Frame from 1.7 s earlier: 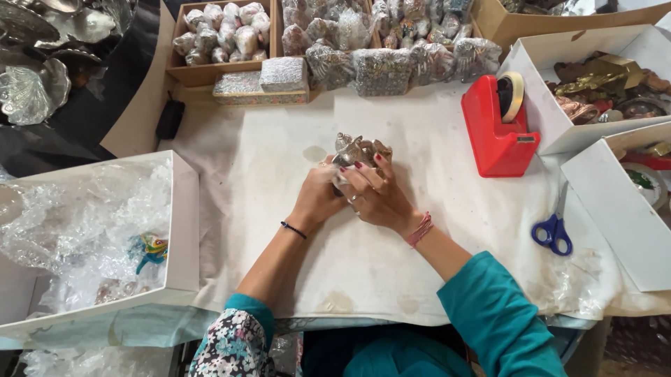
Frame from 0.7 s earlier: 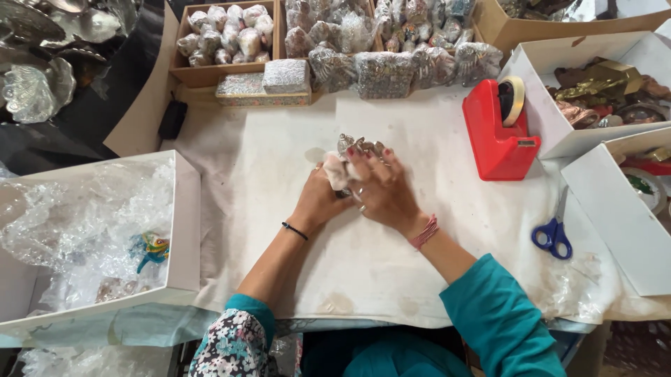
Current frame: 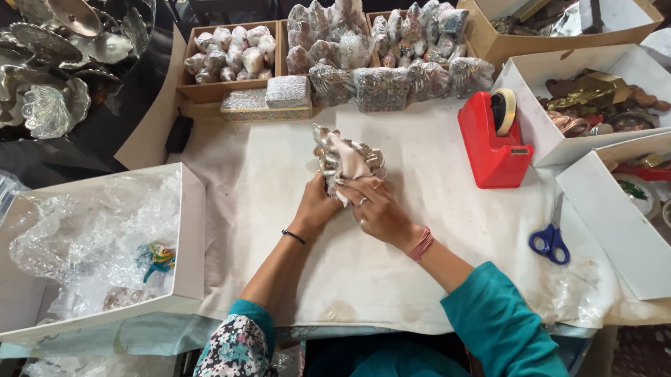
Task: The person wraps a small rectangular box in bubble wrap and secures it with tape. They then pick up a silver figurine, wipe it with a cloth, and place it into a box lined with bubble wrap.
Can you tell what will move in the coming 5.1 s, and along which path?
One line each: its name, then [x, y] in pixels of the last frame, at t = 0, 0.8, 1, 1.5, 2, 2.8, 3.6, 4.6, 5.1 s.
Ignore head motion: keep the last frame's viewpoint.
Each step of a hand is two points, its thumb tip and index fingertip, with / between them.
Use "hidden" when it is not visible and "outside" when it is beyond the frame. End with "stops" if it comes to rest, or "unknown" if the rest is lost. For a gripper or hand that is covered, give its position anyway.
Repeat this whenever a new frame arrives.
small pale wiping cloth: [350, 165] [363, 171] [356, 171] [353, 199] [373, 171] [358, 159] [369, 161] [387, 159] [378, 156]
left hand: [350, 196]/[344, 179] [355, 198]/[347, 179] [353, 198]/[346, 178] [355, 200]/[348, 184] [355, 196]/[346, 179] [353, 192]/[346, 175] [353, 188]/[342, 171] [350, 182]/[340, 170] [349, 180]/[339, 169]
right hand: [357, 203]/[342, 184] [366, 181]/[367, 170] [361, 190]/[352, 182] [360, 201]/[353, 190] [381, 183]/[380, 174] [375, 182]/[372, 168] [378, 177]/[376, 168] [391, 160]/[400, 154] [381, 173]/[377, 159]

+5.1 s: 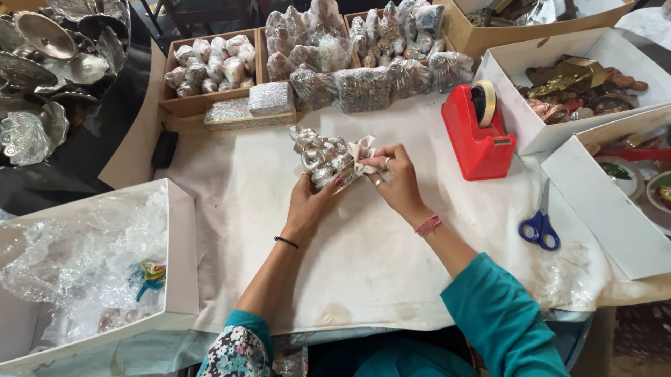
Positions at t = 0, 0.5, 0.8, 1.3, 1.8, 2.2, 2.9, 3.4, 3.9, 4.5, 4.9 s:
small pale wiping cloth: [364, 156] [354, 169] [354, 165] [359, 159] [355, 160] [356, 158] [350, 180] [359, 163] [362, 158] [353, 159] [368, 159]
left hand: [336, 182]/[327, 171] [348, 195]/[329, 169] [346, 194]/[329, 166] [346, 194]/[330, 164] [347, 196]/[330, 163] [345, 196]/[328, 163] [347, 199]/[331, 166] [349, 201]/[332, 164] [348, 198]/[331, 163] [346, 192]/[329, 165] [343, 191]/[325, 165]
right hand: [368, 172]/[363, 159] [359, 183]/[352, 173] [358, 186]/[345, 173] [358, 182]/[348, 163] [363, 178]/[351, 168] [368, 174]/[356, 166] [351, 195]/[346, 183] [361, 181]/[361, 171] [368, 176]/[363, 165] [357, 181]/[351, 171] [372, 171]/[364, 161]

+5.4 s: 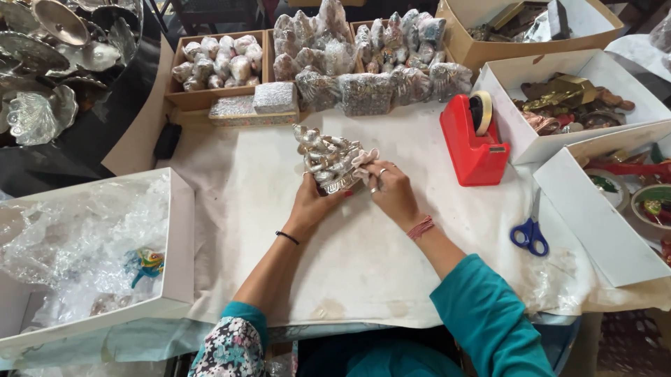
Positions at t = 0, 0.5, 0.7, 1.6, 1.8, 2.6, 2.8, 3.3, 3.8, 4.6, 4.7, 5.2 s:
silver figurine: [328, 160] [330, 160] [327, 159] [310, 165] [302, 162] [310, 165] [308, 164] [314, 166] [316, 170] [337, 174] [337, 173] [315, 186]
small pale wiping cloth: [365, 163] [372, 159] [371, 160] [356, 168] [348, 164] [357, 165] [346, 163] [355, 171] [347, 167] [359, 159] [361, 157] [332, 186]
left hand: [346, 192]/[328, 165] [346, 193]/[328, 164] [344, 184]/[326, 159] [308, 167]/[303, 160] [302, 163]/[297, 158] [308, 164]/[304, 160] [312, 165]/[305, 158] [320, 170]/[312, 160] [307, 168]/[311, 164] [315, 165]/[319, 158] [326, 171]/[310, 156] [306, 168]/[294, 158]
right hand: [369, 177]/[361, 169] [375, 170]/[373, 162] [370, 176]/[367, 166] [358, 182]/[353, 163] [336, 199]/[338, 167] [361, 176]/[359, 159] [349, 187]/[342, 170] [351, 190]/[342, 182] [355, 183]/[357, 173] [364, 174]/[358, 161] [366, 174]/[363, 164] [342, 205]/[342, 192]

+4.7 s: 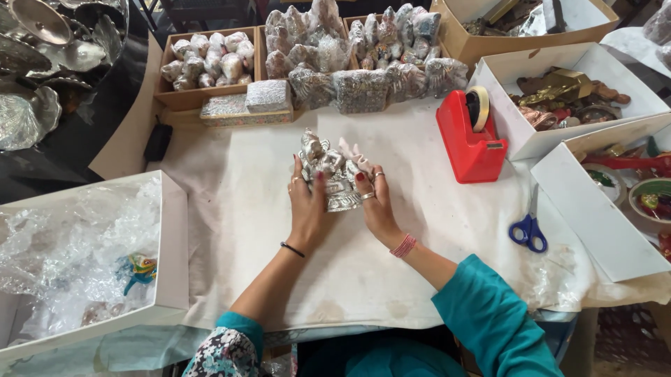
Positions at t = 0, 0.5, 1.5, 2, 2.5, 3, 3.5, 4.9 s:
silver figurine: [331, 175] [310, 189] [312, 191] [308, 184] [318, 187] [320, 161] [326, 160] [321, 166]
small pale wiping cloth: [354, 158] [326, 188] [335, 204] [327, 205] [344, 201] [363, 153] [352, 147] [323, 162]
left hand: [320, 173]/[304, 158] [300, 171]/[288, 160] [292, 170]/[290, 156] [309, 177]/[298, 157] [327, 198]/[305, 157] [329, 175]/[303, 147] [331, 182]/[313, 151] [307, 172]/[314, 160]
right hand: [360, 175]/[357, 166] [337, 207]/[336, 194] [330, 214]/[331, 193] [332, 227]/[316, 201] [345, 208]/[336, 183] [362, 170]/[363, 153] [350, 148]/[351, 125] [333, 182]/[323, 171]

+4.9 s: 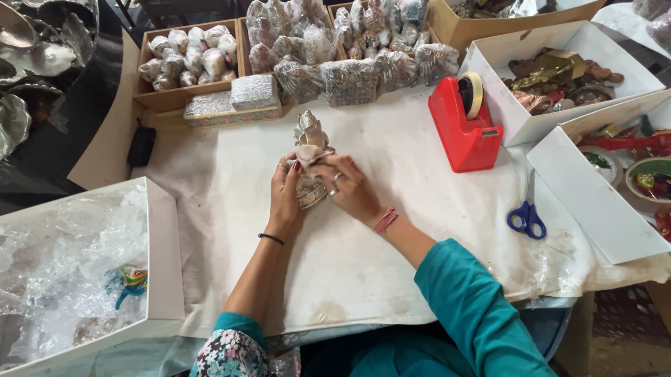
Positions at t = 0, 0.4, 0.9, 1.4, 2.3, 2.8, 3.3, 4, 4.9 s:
small pale wiping cloth: [311, 156] [297, 174] [298, 175] [299, 183] [322, 163] [324, 163] [315, 170] [333, 158] [336, 171]
left hand: [296, 166]/[302, 153] [290, 164]/[299, 152] [286, 163]/[295, 153] [284, 159]/[295, 152] [281, 162]/[292, 154] [295, 162]/[294, 151] [288, 165]/[280, 151] [280, 163]/[279, 156] [308, 174]/[291, 162]
right hand: [323, 176]/[312, 165] [313, 191]/[299, 184] [310, 196]/[305, 187] [311, 201]/[305, 194] [333, 187]/[324, 178] [327, 178]/[328, 167] [316, 191]/[308, 175] [342, 174]/[338, 160] [343, 171]/[343, 159]

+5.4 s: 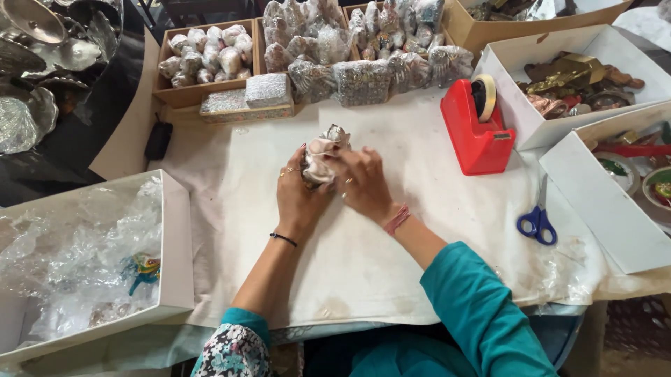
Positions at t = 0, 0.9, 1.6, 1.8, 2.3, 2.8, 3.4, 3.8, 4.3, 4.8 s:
silver figurine: [324, 160] [331, 164] [335, 161] [326, 167] [317, 178] [316, 176] [311, 170] [297, 164] [296, 170] [322, 175]
small pale wiping cloth: [320, 160] [333, 129] [364, 153] [350, 165] [339, 189] [341, 192] [333, 170] [325, 204] [331, 191] [349, 155]
left hand: [332, 182]/[302, 147] [340, 181]/[311, 145] [344, 183]/[318, 149] [335, 181]/[311, 152] [328, 184]/[303, 160] [332, 180]/[306, 158] [331, 173]/[293, 156] [326, 167]/[275, 157] [325, 169]/[272, 154] [328, 186]/[301, 141]
right hand: [339, 174]/[335, 159] [345, 150]/[339, 132] [359, 154]/[358, 154] [346, 165]/[350, 156] [334, 197]/[338, 177] [345, 197]/[346, 191] [335, 194]/[332, 169] [330, 208]/[322, 203] [331, 200]/[325, 191] [356, 164]/[353, 156]

